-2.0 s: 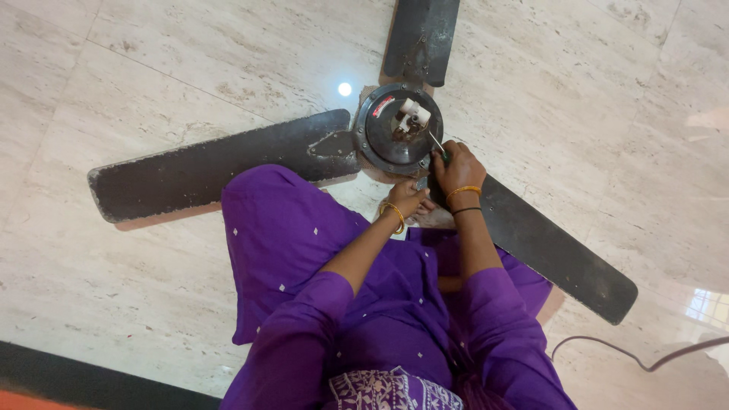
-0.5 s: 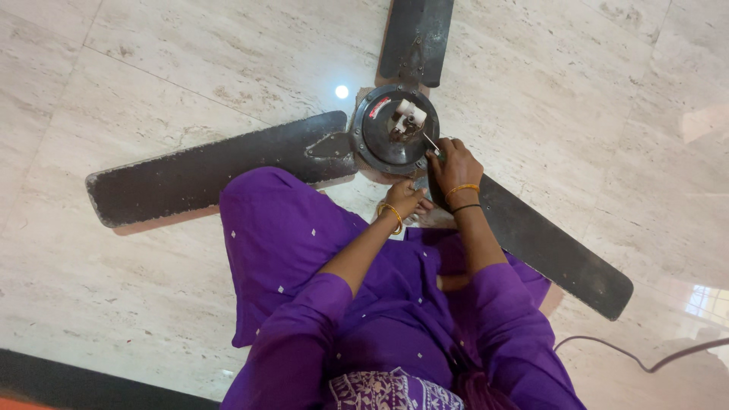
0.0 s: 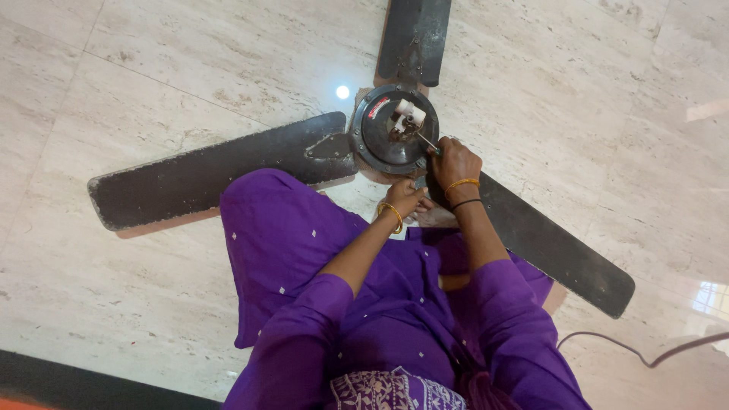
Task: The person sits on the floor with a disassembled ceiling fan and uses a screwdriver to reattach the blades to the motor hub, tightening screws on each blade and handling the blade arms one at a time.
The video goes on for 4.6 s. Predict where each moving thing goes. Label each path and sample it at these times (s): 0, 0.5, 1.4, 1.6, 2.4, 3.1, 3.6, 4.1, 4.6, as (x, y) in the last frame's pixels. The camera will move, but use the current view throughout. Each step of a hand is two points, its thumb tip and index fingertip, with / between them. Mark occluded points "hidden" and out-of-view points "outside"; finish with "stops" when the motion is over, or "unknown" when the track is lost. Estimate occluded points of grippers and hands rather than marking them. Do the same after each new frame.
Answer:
green-handled screwdriver: (434, 148) (437, 150) (435, 151) (436, 151) (435, 152) (465, 157) (459, 155) stops
right hand: (427, 145)/(439, 147) (427, 151)/(438, 148) (429, 151)/(438, 148) (426, 151)/(436, 148) (427, 149)/(436, 149) (459, 158)/(461, 151) (452, 158)/(458, 151) (449, 149)/(456, 149) (448, 149)/(456, 150)

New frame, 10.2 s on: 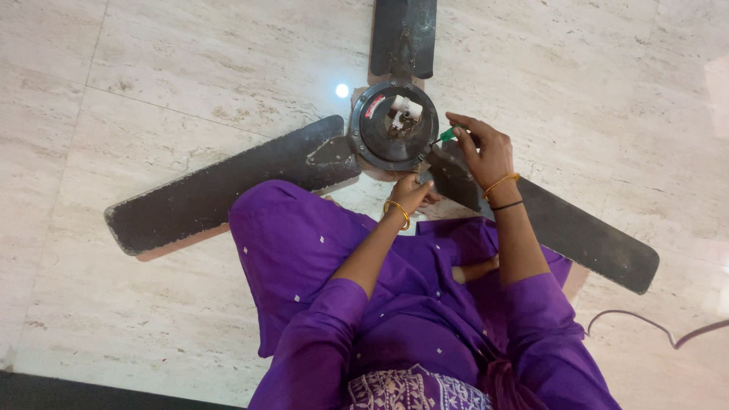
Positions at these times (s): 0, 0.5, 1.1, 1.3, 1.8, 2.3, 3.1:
right hand: (456, 130)/(450, 114) (452, 130)/(457, 125) (450, 129)/(459, 123) (452, 134)/(447, 124) (450, 131)/(449, 124) (449, 130)/(451, 123) (448, 144)/(448, 131)

